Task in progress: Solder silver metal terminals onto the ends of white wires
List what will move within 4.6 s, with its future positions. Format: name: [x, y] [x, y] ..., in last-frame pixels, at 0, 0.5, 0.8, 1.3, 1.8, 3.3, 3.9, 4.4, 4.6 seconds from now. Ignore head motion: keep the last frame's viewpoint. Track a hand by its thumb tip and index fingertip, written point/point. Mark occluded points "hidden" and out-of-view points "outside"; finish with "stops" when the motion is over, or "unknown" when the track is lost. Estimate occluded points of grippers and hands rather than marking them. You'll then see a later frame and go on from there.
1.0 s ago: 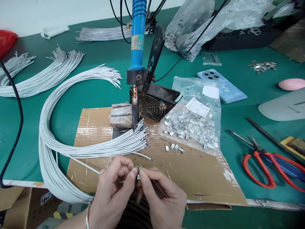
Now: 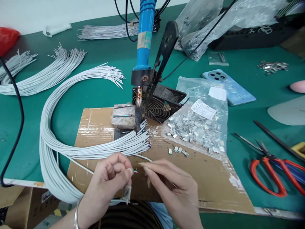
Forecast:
thin solder wire: [176, 188] [174, 195] [168, 190] [170, 186] [165, 190] [179, 194] [175, 187] [174, 185] [174, 184]
silver metal terminal: hidden hidden hidden [138, 177] [138, 177] [147, 172] [140, 169] [141, 168] [141, 167]
left hand: [133, 164]/[129, 173] [135, 166]/[129, 175] [138, 168]/[131, 177] [136, 166]/[131, 175] [139, 165]/[131, 175] [135, 164]/[131, 174] [136, 167]/[133, 174] [142, 169]/[135, 174] [139, 165]/[135, 172]
right hand: [145, 169]/[138, 166] [141, 173]/[131, 168] [145, 175]/[135, 174] [138, 171]/[134, 169] [139, 174]/[132, 174] [149, 172]/[147, 171] [144, 166]/[141, 165] stops

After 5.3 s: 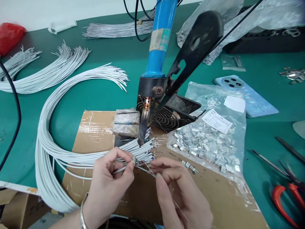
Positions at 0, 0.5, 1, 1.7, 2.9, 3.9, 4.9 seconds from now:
white wire: [79, 177] [81, 170] [83, 167] stops
thin solder wire: [172, 200] [167, 189] [169, 182] [172, 181] [170, 181] stops
silver metal terminal: [137, 163] [138, 152] [139, 149] stops
left hand: [135, 162]/[131, 168] [138, 155]/[133, 160] [138, 151]/[134, 155] [138, 148]/[135, 152] stops
right hand: [162, 173]/[160, 189] [154, 166]/[155, 180] [154, 160]/[156, 173] [154, 159]/[156, 171] [153, 157]/[156, 170] [152, 157]/[154, 171] [151, 157]/[153, 171]

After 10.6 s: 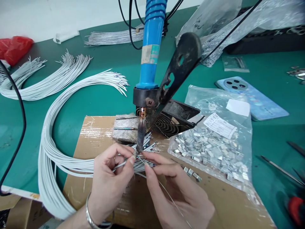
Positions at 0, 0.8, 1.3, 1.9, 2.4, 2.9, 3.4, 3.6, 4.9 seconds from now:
white wire: [82, 176] [75, 198] [81, 201] [73, 198] stops
white wire: hidden [82, 201] [86, 201] [75, 209] [78, 205] [78, 205] [83, 195] [81, 195] [80, 205]
thin solder wire: [167, 193] [254, 224] outside outside outside outside outside outside outside
silver metal terminal: [139, 156] [144, 222] [150, 227] outside hidden hidden hidden hidden hidden
silver metal terminal: [196, 177] [196, 182] hidden hidden [160, 213] [148, 225] [179, 215] [165, 218] hidden
left hand: [136, 157]/[134, 162] [136, 207]/[138, 219] [130, 209]/[138, 218] [137, 208]/[132, 210] [139, 214]/[138, 222] [137, 204]/[138, 220] outside [144, 208]/[139, 227] [144, 222]/outside
right hand: [147, 167]/[148, 177] [266, 209]/[216, 184] [240, 202]/[208, 187] [180, 192]/[184, 195] [160, 206]/[159, 208] [147, 214]/[143, 216] [179, 206]/[177, 208] [163, 207]/[162, 210] outside

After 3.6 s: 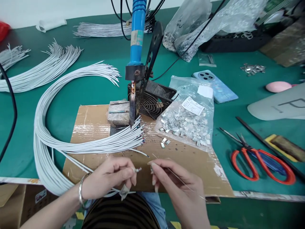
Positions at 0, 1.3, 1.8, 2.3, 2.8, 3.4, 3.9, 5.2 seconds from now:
thin solder wire: [178, 177] [169, 189] [165, 170] [165, 175] [169, 180] [165, 177] [160, 187] [166, 183]
silver metal terminal: [152, 169] hidden hidden hidden [139, 172] [138, 171] [137, 170] [139, 168]
left hand: [137, 167]/[134, 183] [137, 175]/[133, 187] [134, 168]/[131, 178] [132, 170]/[131, 183] [130, 170]/[131, 181] [129, 167]/[130, 181] [131, 162]/[132, 172] [134, 159]/[129, 165]
right hand: [151, 163]/[150, 165] [141, 177]/[135, 183] [139, 167]/[134, 168] [145, 163]/[142, 171] [137, 166]/[134, 169] [139, 166]/[136, 167] [136, 166]/[132, 169] [139, 165]/[136, 161]

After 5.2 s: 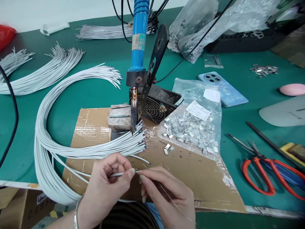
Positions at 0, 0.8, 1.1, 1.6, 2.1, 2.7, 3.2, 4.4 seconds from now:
thin solder wire: [169, 198] [165, 172] [166, 196] [168, 197] [169, 198] [179, 196] [173, 189] [159, 178]
silver metal terminal: [140, 179] hidden hidden [140, 178] [140, 179] [149, 171] [139, 171] [136, 155]
left hand: [135, 168]/[129, 175] [135, 171]/[129, 177] [135, 170]/[128, 176] [133, 169]/[128, 176] [135, 170]/[129, 177] [134, 167]/[129, 175] [137, 171]/[133, 175] [133, 155]/[130, 157]
right hand: [140, 176]/[136, 172] [145, 180]/[139, 178] [149, 178]/[145, 179] [141, 176]/[138, 172] [142, 176]/[138, 172] [152, 172]/[149, 169] [142, 167]/[140, 172] [153, 163]/[153, 175]

